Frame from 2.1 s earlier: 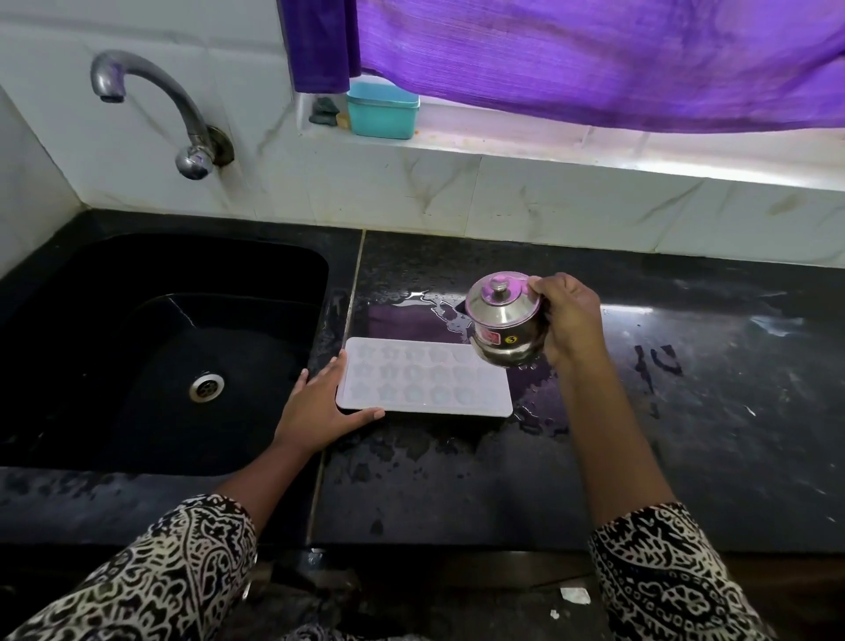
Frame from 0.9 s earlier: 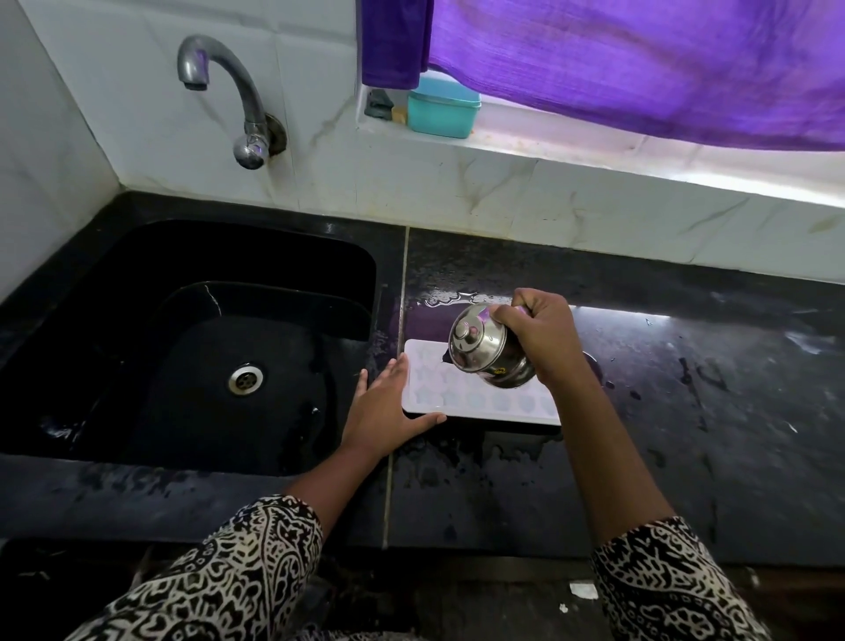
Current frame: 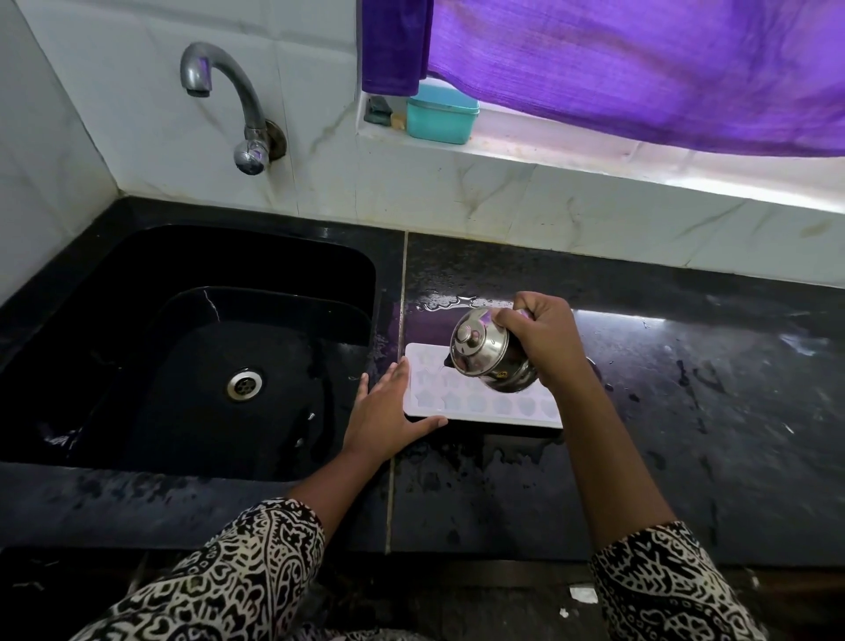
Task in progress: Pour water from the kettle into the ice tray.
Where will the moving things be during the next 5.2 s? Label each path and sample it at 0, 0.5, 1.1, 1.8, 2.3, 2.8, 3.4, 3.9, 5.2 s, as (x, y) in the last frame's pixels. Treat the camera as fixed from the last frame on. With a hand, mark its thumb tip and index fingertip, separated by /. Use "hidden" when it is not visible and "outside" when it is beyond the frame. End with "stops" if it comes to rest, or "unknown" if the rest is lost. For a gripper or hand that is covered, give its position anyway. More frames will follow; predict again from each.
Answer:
small steel kettle: (492, 349) (495, 348) (494, 348) (518, 354) (522, 356) (529, 354) (529, 353) (528, 352) (556, 368)
right hand: (497, 310)/(513, 327) (499, 309)/(518, 325) (498, 309)/(517, 325) (525, 317)/(550, 329) (525, 319)/(549, 336) (536, 315)/(562, 331) (534, 313)/(562, 329) (534, 312)/(564, 329) (564, 330)/(590, 347)

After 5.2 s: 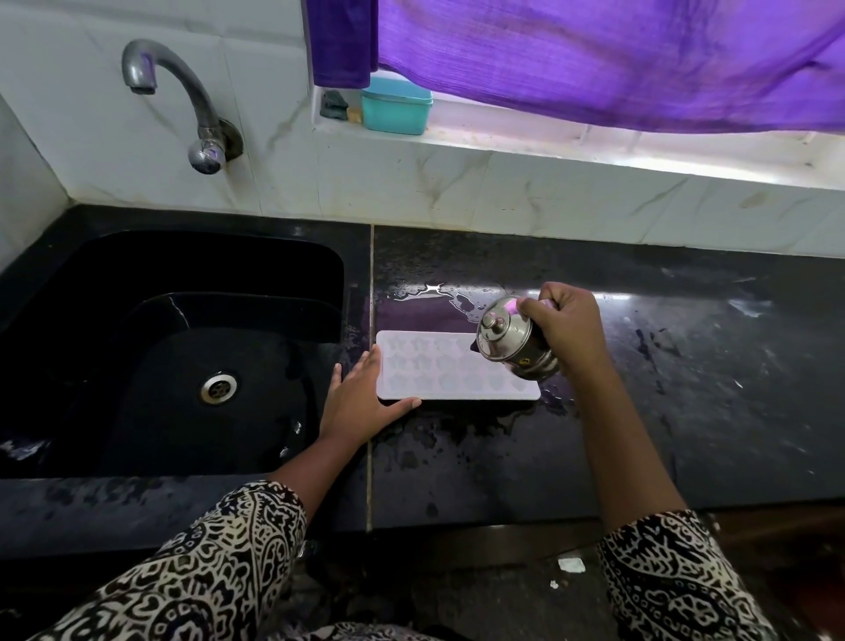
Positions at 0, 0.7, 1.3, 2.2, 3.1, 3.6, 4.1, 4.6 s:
small steel kettle: (516, 338) (518, 330) (518, 327) (518, 331) (551, 343) (550, 335) stops
right hand: (521, 302)/(545, 315) (524, 292)/(550, 305) (522, 292)/(549, 306) (528, 294)/(556, 307) (557, 303)/(589, 317) (555, 297)/(585, 311) (557, 292)/(586, 306) (550, 291)/(577, 305)

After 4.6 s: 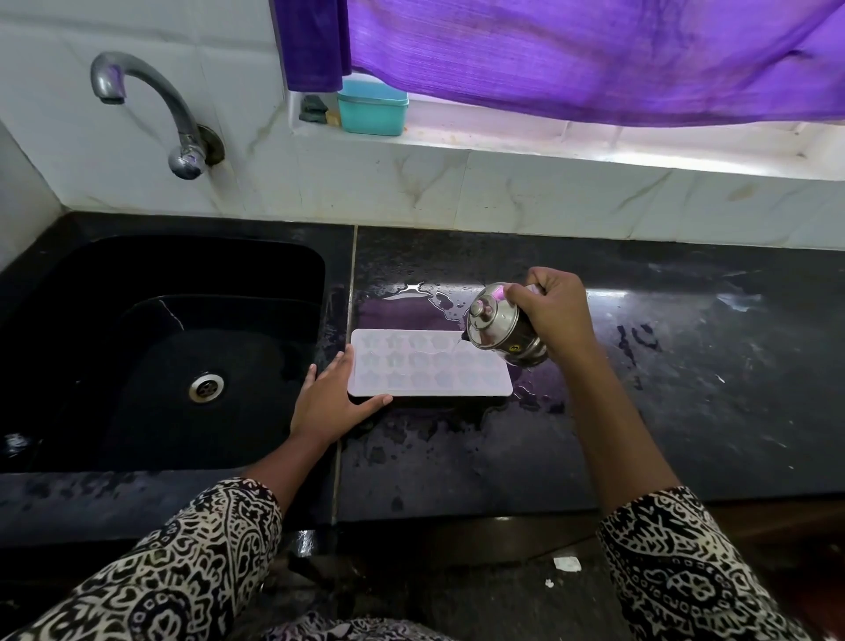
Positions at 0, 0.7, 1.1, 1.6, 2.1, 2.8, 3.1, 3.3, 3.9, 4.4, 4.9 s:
small steel kettle: (506, 324) (502, 324) (508, 325) (533, 335) (538, 337) (533, 333) (532, 333) (532, 333) (535, 331) (552, 337) (559, 343)
right hand: (509, 286)/(532, 299) (505, 288)/(524, 301) (516, 289)/(541, 299) (540, 299)/(565, 308) (539, 301)/(565, 313) (535, 296)/(557, 308) (532, 295)/(555, 308) (533, 297)/(555, 308) (535, 293)/(559, 305) (563, 303)/(584, 312) (560, 308)/(584, 320)

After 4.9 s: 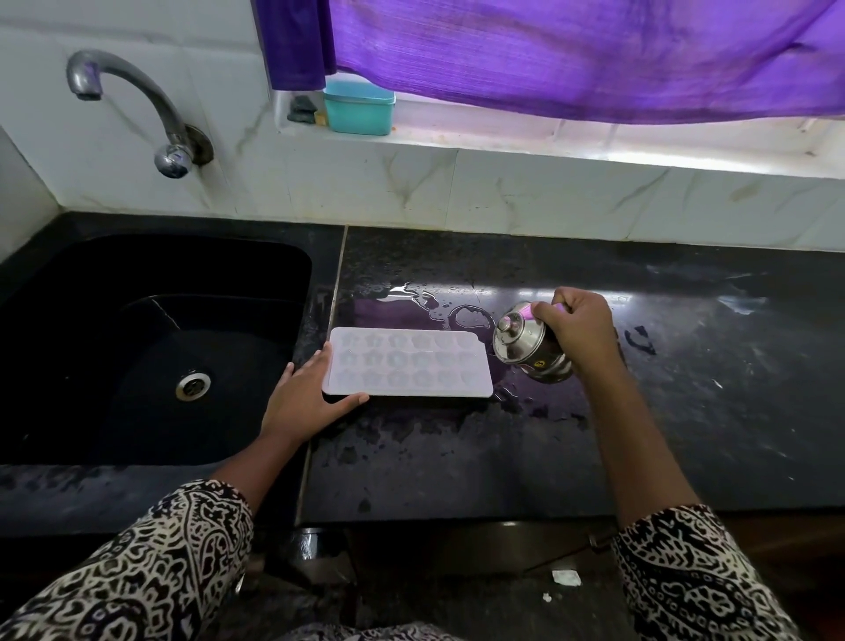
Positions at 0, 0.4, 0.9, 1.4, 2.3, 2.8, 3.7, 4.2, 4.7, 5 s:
small steel kettle: (533, 341) (529, 338) (533, 335) (533, 332) (531, 333) (533, 335) (471, 276) (406, 276) (398, 287) (397, 287)
right hand: (536, 305)/(558, 317) (532, 300)/(551, 313) (536, 300)/(555, 312) (538, 294)/(555, 308) (535, 296)/(553, 309) (537, 298)/(559, 310) (494, 250)/(505, 250) (426, 262)/(428, 260) (417, 272)/(422, 271) (420, 272)/(426, 282)

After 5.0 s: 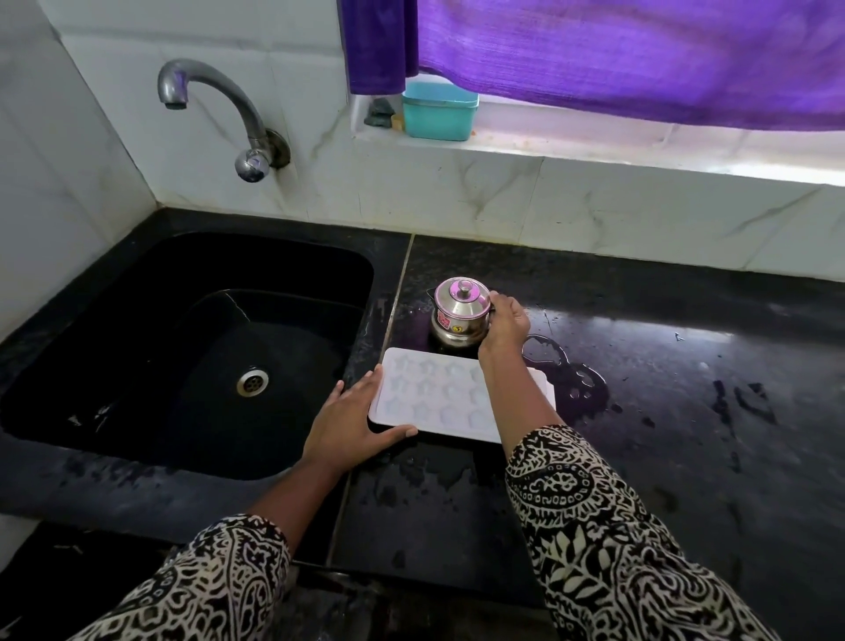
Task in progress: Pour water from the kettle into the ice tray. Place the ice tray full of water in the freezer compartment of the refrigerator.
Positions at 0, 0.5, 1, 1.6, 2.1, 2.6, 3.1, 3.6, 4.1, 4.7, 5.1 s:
white ice tray: (458, 397) (458, 397) (464, 397) (467, 404) (465, 401) (434, 382) (341, 363) (251, 353) (202, 368) (73, 552) outside
left hand: (417, 428)/(381, 359) (417, 430)/(381, 361) (380, 385)/(374, 362) (382, 388)/(387, 371) (376, 378)/(382, 358) (326, 362)/(338, 356) (224, 380)/(237, 371) (127, 380)/(160, 368) (63, 412)/(92, 392) outside outside
right hand: (487, 297)/(493, 310) (501, 295)/(507, 304) (578, 413)/(573, 399) (551, 411)/(549, 399) (552, 408)/(549, 395) (525, 367)/(522, 356) (418, 318)/(416, 321) (327, 303)/(323, 300) (280, 308)/(274, 305) (157, 419)/(146, 419) outside

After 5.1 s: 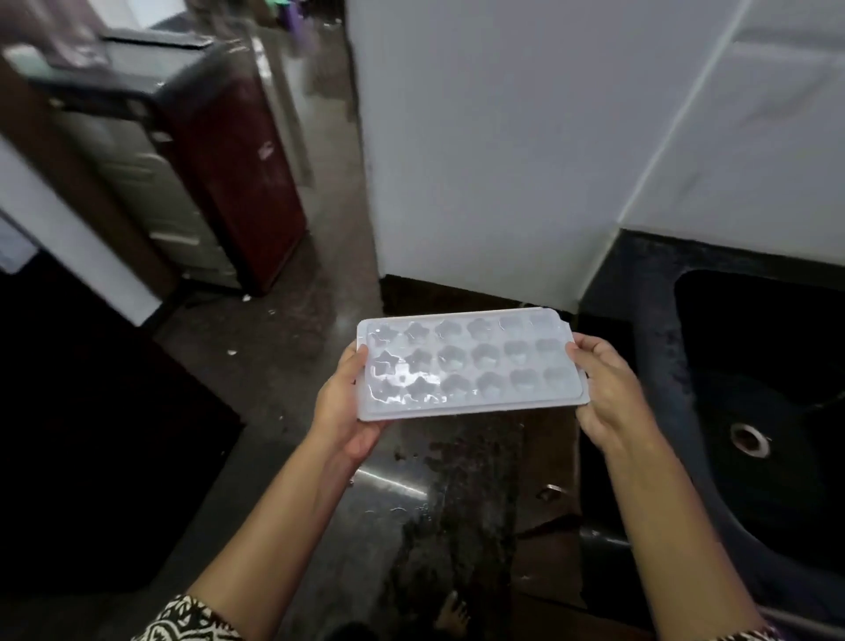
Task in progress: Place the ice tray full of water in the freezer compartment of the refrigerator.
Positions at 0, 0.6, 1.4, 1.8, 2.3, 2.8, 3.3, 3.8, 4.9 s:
white ice tray: (470, 363) (95, 474) outside outside outside outside outside outside outside
maroon refrigerator door: (86, 416) (86, 416) (86, 416) (86, 416) outside outside (59, 307) (181, 250) (181, 250)
left hand: (371, 349)/(389, 341) outside outside outside outside unknown
right hand: (566, 344)/(563, 337) (199, 391)/(195, 385) outside outside outside outside outside outside outside

